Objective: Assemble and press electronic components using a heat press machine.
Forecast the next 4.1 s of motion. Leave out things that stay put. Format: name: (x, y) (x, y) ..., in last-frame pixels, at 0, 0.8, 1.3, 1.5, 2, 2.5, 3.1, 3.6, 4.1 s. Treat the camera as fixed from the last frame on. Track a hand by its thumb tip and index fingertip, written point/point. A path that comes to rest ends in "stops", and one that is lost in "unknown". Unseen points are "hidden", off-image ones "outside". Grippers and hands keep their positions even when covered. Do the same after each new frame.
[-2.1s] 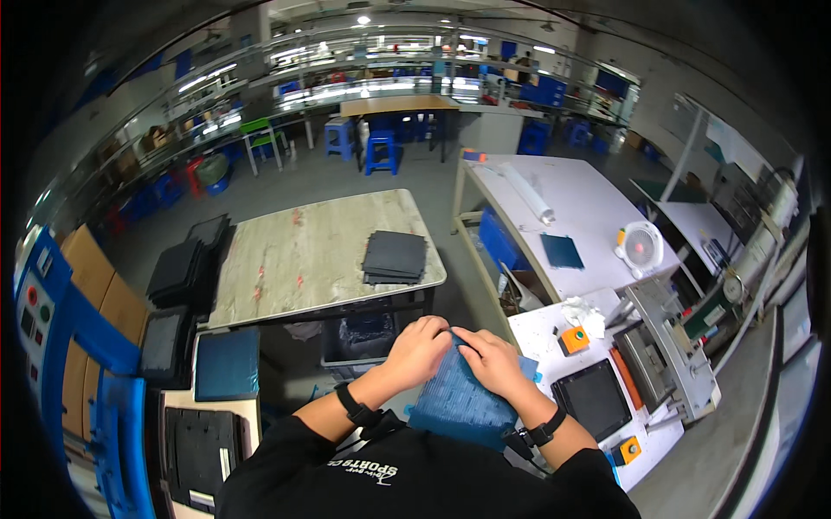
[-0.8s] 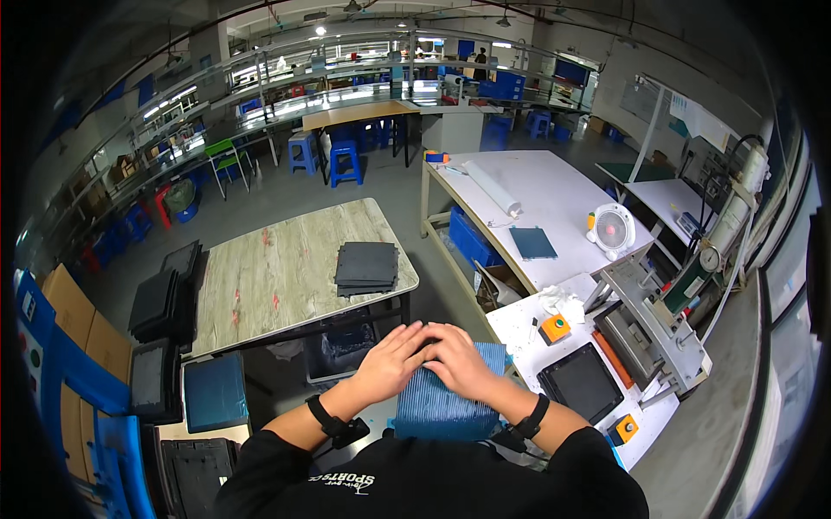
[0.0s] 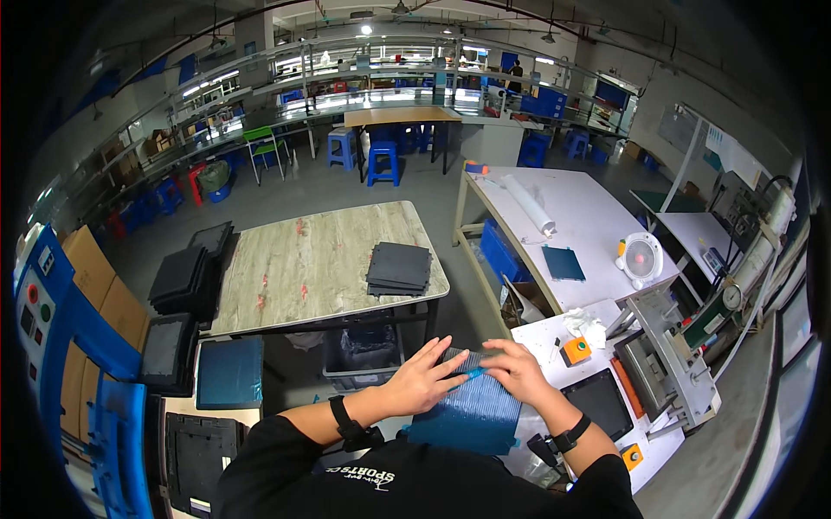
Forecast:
black ribbed sheet: (467, 405) (475, 407) (475, 405) (473, 400) (500, 323) (438, 384) (452, 398) (391, 360) (206, 473)
blue protective film: (467, 409) (476, 415) (476, 417) (471, 414) (512, 335) (463, 374) (530, 384) (562, 358) (396, 395)
left hand: (446, 391)/(466, 375) (461, 399)/(476, 390) (459, 399)/(467, 394) (453, 399)/(460, 394) (479, 378)/(483, 358) (454, 309)/(493, 336) (481, 324)/(516, 347) (377, 294)/(415, 295) (207, 444)/(181, 411)
right hand: (488, 376)/(485, 367) (517, 385)/(512, 374) (531, 393)/(519, 379) (517, 407)/(513, 391) (510, 323)/(508, 317) (447, 379)/(443, 378) (550, 375)/(539, 362) (589, 351)/(584, 345) (415, 390)/(416, 389)

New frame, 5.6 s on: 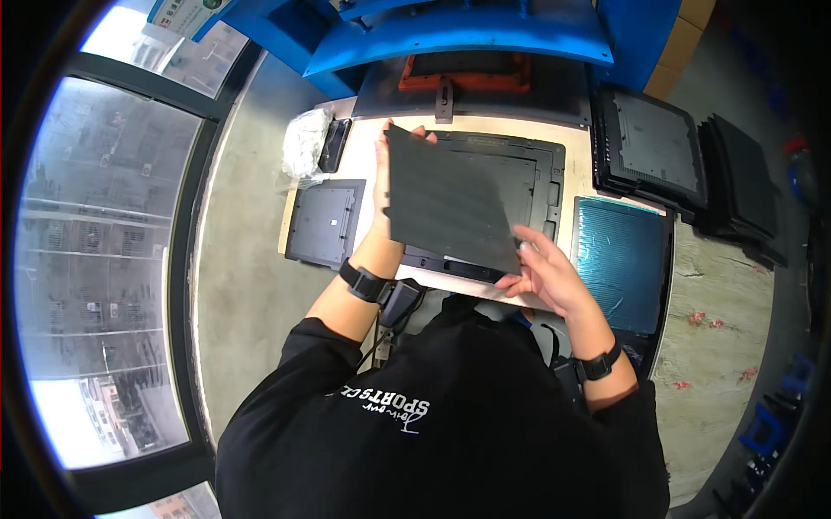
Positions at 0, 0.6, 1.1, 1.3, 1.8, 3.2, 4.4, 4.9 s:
black ribbed sheet: (448, 201) (438, 189) (409, 191) (375, 199) (451, 187) (496, 231) stops
left hand: (374, 142)/(397, 124) (444, 215)/(449, 191) (427, 184)/(435, 148) (441, 175)/(461, 144) (452, 223)/(461, 194) (433, 162)/(428, 154) (496, 236)/(499, 231) (498, 244)/(500, 238)
right hand: (525, 251)/(519, 234) (520, 235)/(525, 223) (514, 225)/(517, 205) (504, 185)/(493, 144) (521, 227)/(543, 225) (554, 300)/(597, 282) (559, 307)/(586, 279) (564, 306)/(587, 281)

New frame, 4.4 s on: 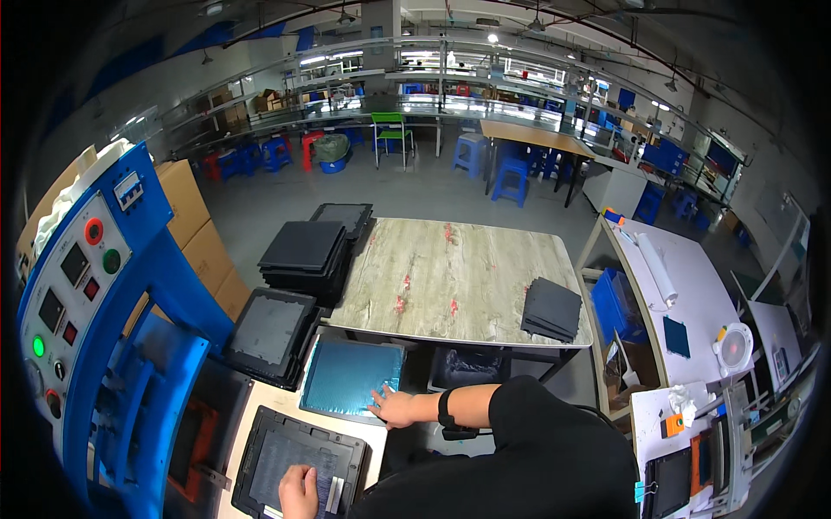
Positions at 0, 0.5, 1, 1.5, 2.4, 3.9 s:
black ribbed sheet: (352, 378) (352, 379) (335, 369) (321, 371) (266, 358) (222, 430)
blue protective film: (352, 378) (352, 380) (334, 369) (320, 371) (383, 367) (336, 379)
left hand: (311, 471)/(309, 469) (318, 472)/(316, 470) (325, 413)/(331, 416) (338, 389)/(338, 381) (248, 416)/(250, 401) (240, 518)/(225, 489)
right hand: (391, 430)/(368, 407) (388, 425)/(370, 406) (373, 399)/(355, 387) (364, 413)/(345, 380) (408, 316)/(411, 312) (414, 462)/(422, 461)

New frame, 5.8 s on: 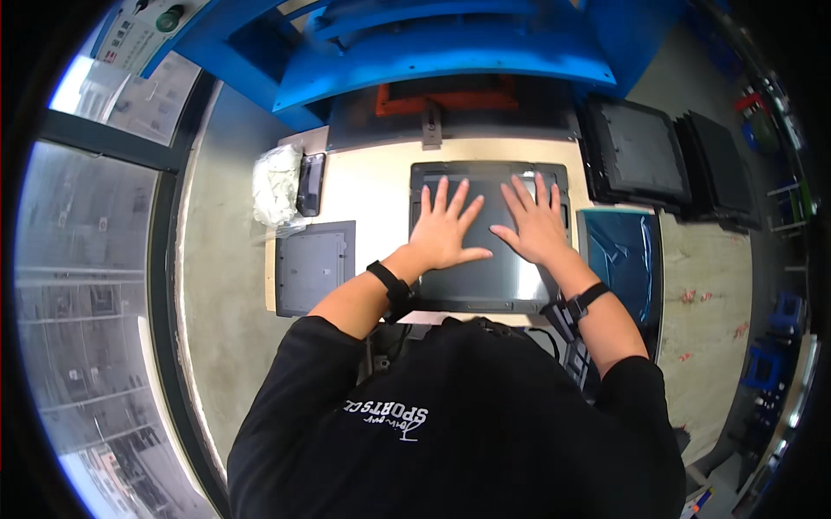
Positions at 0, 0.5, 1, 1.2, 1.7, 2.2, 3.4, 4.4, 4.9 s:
black ribbed sheet: (491, 236) (475, 249) (487, 246) (514, 247) (626, 423) (668, 415) (455, 118) (433, 102) (458, 94)
dark gray laptop bottom cover: (445, 87) (445, 87) (445, 87) (445, 87) (450, 108) (455, 133) (473, 245) stops
left hand: (487, 254)/(479, 197) (476, 243)/(469, 205) (380, 194)/(378, 189) (396, 151)/(388, 134) (521, 66)/(523, 66) (400, 117)/(394, 124) (398, 239)/(389, 226) (420, 248)/(409, 225) (416, 250)/(405, 223)
right hand: (497, 228)/(508, 186) (484, 209)/(498, 176) (489, 205)/(501, 182) (564, 232)/(570, 223) (655, 445)/(652, 432) (690, 445)/(685, 438) (503, 151)/(471, 128) (429, 120)/(426, 89) (440, 131)/(452, 89)

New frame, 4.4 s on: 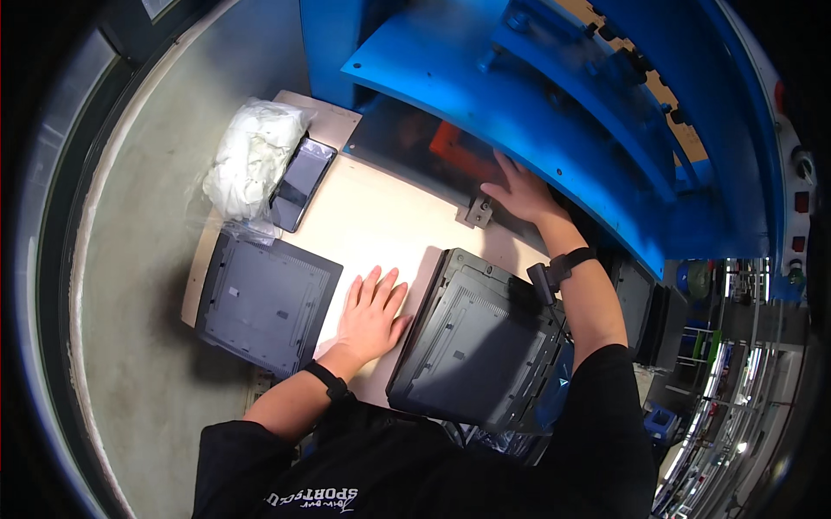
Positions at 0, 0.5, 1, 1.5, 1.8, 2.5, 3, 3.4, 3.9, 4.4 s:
black ribbed sheet: (500, 169) (527, 178) hidden hidden hidden hidden hidden hidden hidden hidden
dark gray laptop bottom cover: (480, 348) (480, 348) (480, 348) (480, 348) (479, 352) (480, 329) (481, 296) (500, 328) outside outside
left hand: (406, 318)/(404, 287) (399, 315)/(400, 282) (392, 308)/(395, 278) (389, 275)/(390, 260) (411, 315)/(395, 309) (454, 300)/(441, 285) (467, 255)/(450, 232) (498, 275)/(483, 261) (564, 508)/(561, 494) outside
right hand: (485, 186)/(499, 148) (488, 203)/(522, 167) (538, 263)/(552, 236) (717, 290)/(746, 271) (477, 421)/(500, 402) (457, 496)/(467, 486) outside/(444, 517) outside outside outside

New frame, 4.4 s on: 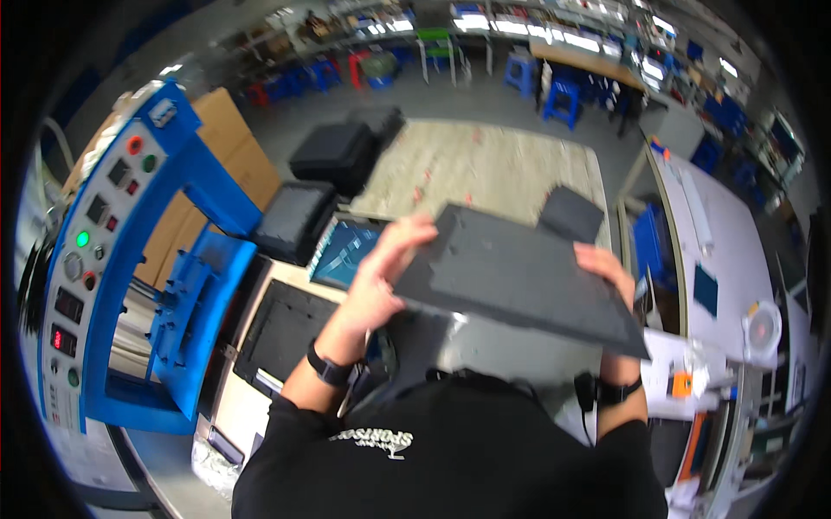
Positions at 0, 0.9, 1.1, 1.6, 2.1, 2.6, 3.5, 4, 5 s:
dark gray laptop bottom cover: (519, 276) (496, 295) (495, 299) (454, 267) (469, 290) (471, 293) (473, 290) stops
left hand: (422, 302)/(434, 231) (423, 297)/(441, 278) (417, 300)/(440, 283) (466, 306)/(464, 279) (413, 282)/(411, 268) (411, 282)/(409, 273) (412, 285)/(406, 257) (418, 286)/(416, 273) (422, 288)/(421, 270)
right hand: (584, 289)/(582, 263) (566, 317)/(565, 292) (568, 322)/(565, 292) (527, 312)/(516, 276) (562, 303)/(553, 282) (566, 308)/(557, 286) (575, 309)/(566, 290) (578, 316)/(576, 298) (583, 312)/(576, 291)

